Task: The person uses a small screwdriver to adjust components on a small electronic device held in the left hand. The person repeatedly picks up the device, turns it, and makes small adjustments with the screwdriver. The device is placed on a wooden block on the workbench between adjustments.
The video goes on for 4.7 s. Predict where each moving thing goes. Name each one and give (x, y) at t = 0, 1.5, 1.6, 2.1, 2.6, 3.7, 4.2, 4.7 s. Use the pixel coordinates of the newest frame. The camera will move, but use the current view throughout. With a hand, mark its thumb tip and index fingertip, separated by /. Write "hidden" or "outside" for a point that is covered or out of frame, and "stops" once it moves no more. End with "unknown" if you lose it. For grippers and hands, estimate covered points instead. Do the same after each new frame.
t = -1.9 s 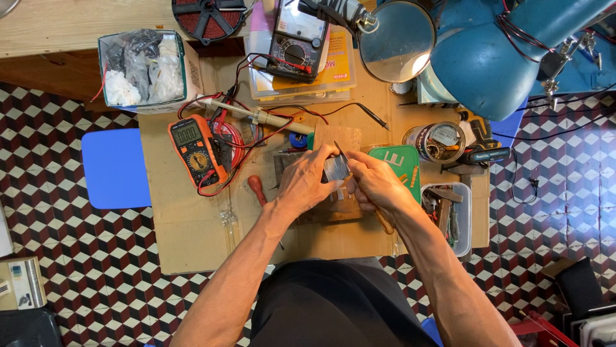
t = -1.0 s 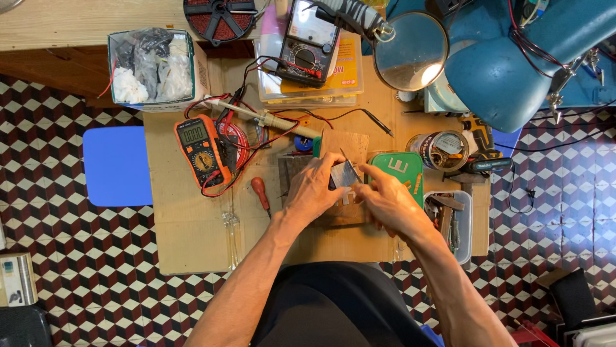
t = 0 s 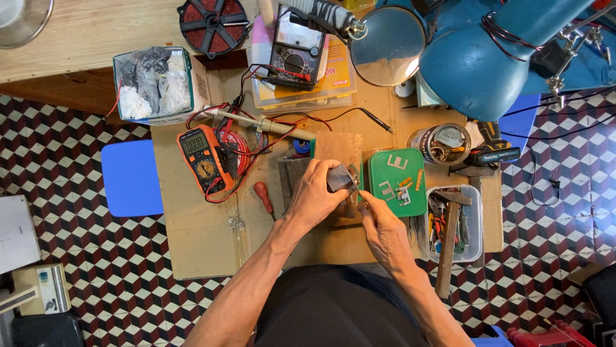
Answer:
small grey transformer: (340, 178) (333, 161) (333, 160) (330, 159) (331, 161) (337, 172) stops
orange-handled blade tool: (361, 196) (359, 182) (358, 181) (360, 191) stops
left hand: (348, 190)/(336, 163) (333, 166)/(330, 144) (332, 163)/(329, 145) (329, 161)/(326, 144) (331, 164)/(327, 144) (340, 185)/(331, 155) (279, 198)/(258, 178) (288, 205)/(275, 189)
right hand: (363, 211)/(363, 193) (356, 195)/(361, 173) (357, 193)/(362, 171) (377, 180)/(366, 173) (424, 176)/(412, 168) (396, 187)/(396, 183) (376, 192)/(388, 185) (382, 193)/(389, 188)

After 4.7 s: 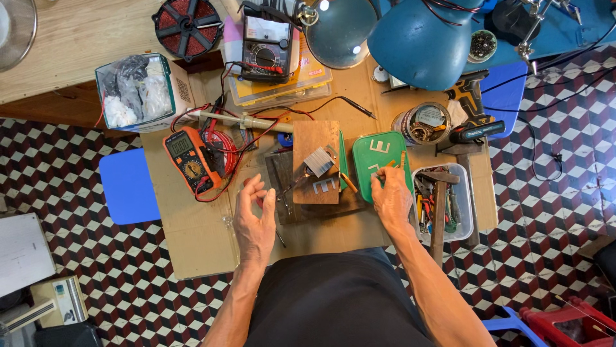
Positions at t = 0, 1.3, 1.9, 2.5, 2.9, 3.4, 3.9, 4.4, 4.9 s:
E-shaped metal lamination: (323, 186) (333, 193) (336, 201) (332, 198) (331, 199) (330, 202) (322, 189) (320, 180) hidden
left hand: (274, 196)/(261, 181) (329, 203)/(325, 197) (329, 205)/(333, 195) (324, 197)/(332, 190) (322, 195)/(337, 196) (327, 201)/(326, 197) (324, 195)/(313, 165) (334, 199)/(318, 163) (329, 180)/(313, 147)
right hand: (373, 178)/(380, 174) (337, 193)/(340, 194) (351, 209)/(350, 201) (345, 204)/(342, 206) (346, 202)/(342, 207) (337, 209)/(337, 207) (336, 200)/(338, 191) (328, 189)/(330, 181) (347, 187)/(350, 174)

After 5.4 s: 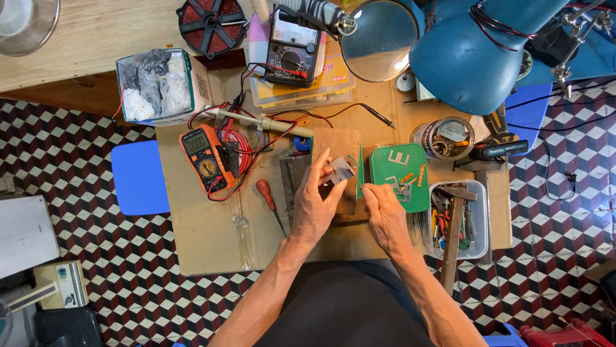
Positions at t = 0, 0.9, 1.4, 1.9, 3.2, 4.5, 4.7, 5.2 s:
orange-handled blade tool: (361, 185) (359, 182) (359, 182) (359, 181) (360, 178) (369, 187) stops
right hand: (365, 193)/(364, 188) (364, 189)/(355, 201) (364, 189)/(357, 204) (365, 191)/(369, 205) (365, 190)/(370, 208) (374, 203)/(369, 200) (406, 197)/(395, 204) (405, 185)/(409, 181)

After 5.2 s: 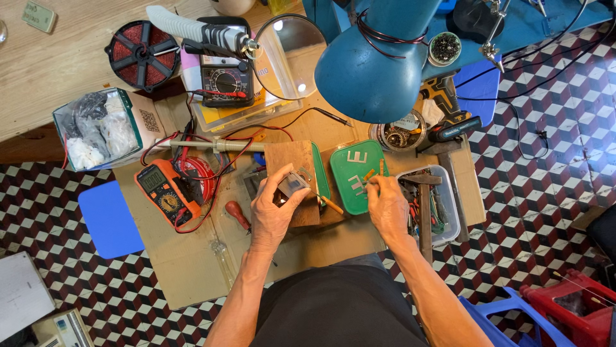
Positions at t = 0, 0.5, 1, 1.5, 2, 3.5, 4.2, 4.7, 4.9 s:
right hand: (371, 186)/(374, 181) (362, 191)/(370, 182) (352, 187)/(362, 178) (362, 176)/(363, 173) (364, 165)/(361, 158) (367, 174)/(364, 163) (358, 171)/(363, 170) (354, 173)/(364, 167) (355, 175)/(364, 168)

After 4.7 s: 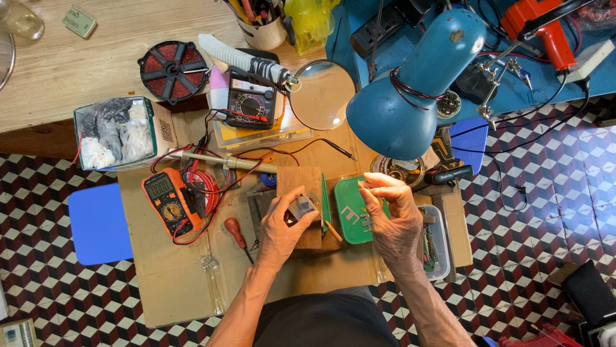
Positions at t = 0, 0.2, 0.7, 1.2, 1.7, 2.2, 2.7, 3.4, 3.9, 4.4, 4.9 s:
E-shaped metal lamination: (362, 184) (361, 185) (365, 186) (381, 169) (366, 173) (334, 194) (317, 190) (310, 191) stops
right hand: (363, 196)/(373, 191) (364, 197)/(373, 191) (368, 199)/(378, 196) (385, 176)/(377, 179) (377, 185)/(368, 179) (342, 203)/(334, 196) (325, 194)/(321, 189) (315, 198)/(317, 189) (311, 198)/(313, 189) stops

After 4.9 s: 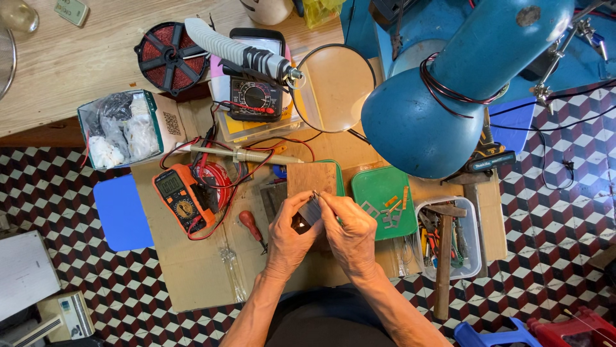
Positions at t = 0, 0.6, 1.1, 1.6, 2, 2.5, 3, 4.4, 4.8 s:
small grey transformer: (308, 213) (308, 213) (308, 213) (309, 213) (309, 212) (307, 215) (296, 185) (315, 210) (319, 210)
left hand: (326, 219)/(309, 194) (326, 219)/(308, 195) (327, 219)/(308, 195) (327, 219)/(308, 195) (327, 218)/(308, 194) (323, 218)/(308, 193) (310, 170)/(314, 154) (334, 219)/(313, 184) (336, 220)/(318, 194)
right hand: (322, 204)/(323, 194) (323, 203)/(324, 193) (322, 205)/(324, 195) (323, 204)/(325, 193) (322, 203)/(324, 193) (324, 205)/(325, 196) (322, 185)/(326, 179) (323, 200)/(324, 194) (328, 198)/(330, 190)

